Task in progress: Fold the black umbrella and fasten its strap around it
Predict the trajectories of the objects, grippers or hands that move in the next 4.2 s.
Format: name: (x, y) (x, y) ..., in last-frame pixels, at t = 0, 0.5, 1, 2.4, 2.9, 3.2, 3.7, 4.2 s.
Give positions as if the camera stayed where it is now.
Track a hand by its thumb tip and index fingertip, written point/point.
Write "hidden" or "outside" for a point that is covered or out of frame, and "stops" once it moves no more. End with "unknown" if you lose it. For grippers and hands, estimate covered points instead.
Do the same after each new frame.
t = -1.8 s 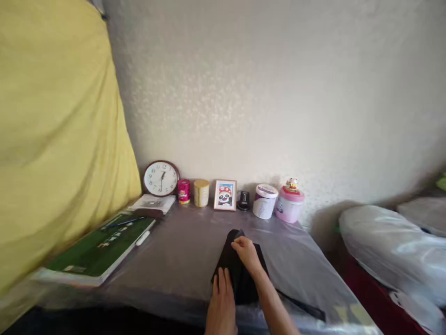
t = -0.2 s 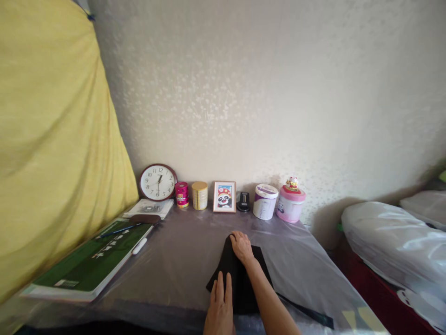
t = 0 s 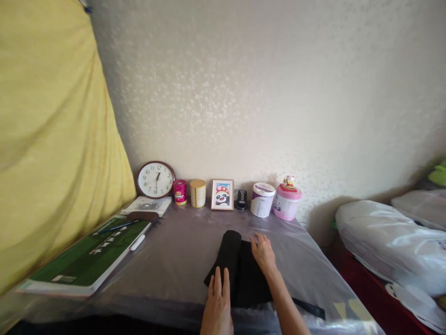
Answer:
left hand: (217, 317)/(226, 272) (216, 319)/(225, 272) (221, 316)/(225, 278) (224, 309)/(224, 269) stops
right hand: (252, 239)/(252, 236) (254, 261)/(254, 256) (229, 246)/(229, 240) (221, 248)/(216, 252) (248, 235)/(245, 236) (255, 248)/(252, 253) (241, 251)/(240, 246) (227, 245)/(230, 237)

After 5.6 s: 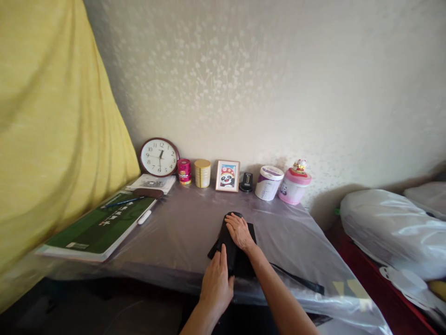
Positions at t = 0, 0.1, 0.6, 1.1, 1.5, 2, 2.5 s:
right hand: (229, 224)/(224, 220) (229, 221)/(225, 217) (257, 219)/(251, 220) (247, 232)/(243, 228) stops

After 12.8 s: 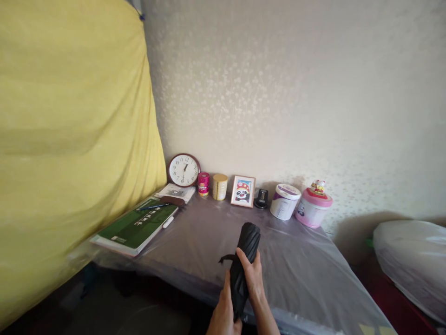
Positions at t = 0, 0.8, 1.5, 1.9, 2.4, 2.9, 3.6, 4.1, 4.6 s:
black folding umbrella: (242, 267) (243, 269) (242, 265) (238, 263) (237, 262) stops
left hand: (236, 324)/(228, 272) (247, 321)/(227, 270) (240, 299)/(226, 260) (230, 292)/(232, 259) (230, 290)/(233, 261) (229, 292)/(230, 260) (225, 292)/(231, 264) (224, 293)/(230, 264) (220, 299)/(222, 263)

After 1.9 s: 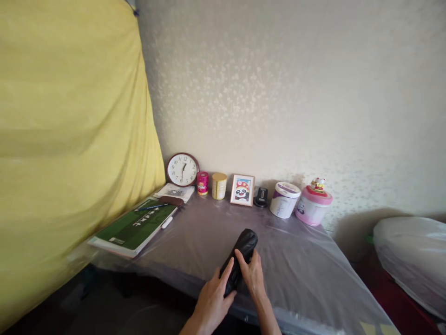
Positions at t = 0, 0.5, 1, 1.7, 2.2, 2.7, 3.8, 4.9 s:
left hand: (230, 292)/(232, 259) (229, 290)/(232, 260) (228, 293)/(230, 259) (224, 292)/(230, 264) (224, 293)/(229, 264) (220, 300)/(221, 263) (209, 300)/(225, 264) (208, 302)/(221, 264)

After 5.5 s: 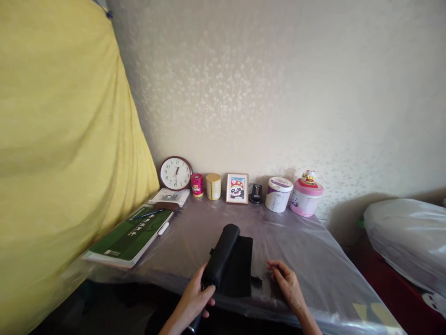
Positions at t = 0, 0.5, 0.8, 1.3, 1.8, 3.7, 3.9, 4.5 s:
black folding umbrella: (225, 261) (224, 257) (220, 255) (218, 253) (222, 245) (233, 243) (233, 244) (244, 253)
left hand: (211, 284)/(207, 263) (192, 289)/(203, 258) (186, 285)/(199, 252) (184, 283)/(196, 253) (210, 282)/(209, 268) (231, 283)/(230, 269) (233, 279)/(230, 263) (234, 283)/(226, 263)
right hand: (271, 265)/(267, 263) (272, 266)/(267, 263) (272, 267)/(266, 262) (272, 268)/(266, 264) (272, 268)/(266, 266) (256, 254)/(257, 259) (261, 257)/(260, 260) (289, 275)/(291, 278)

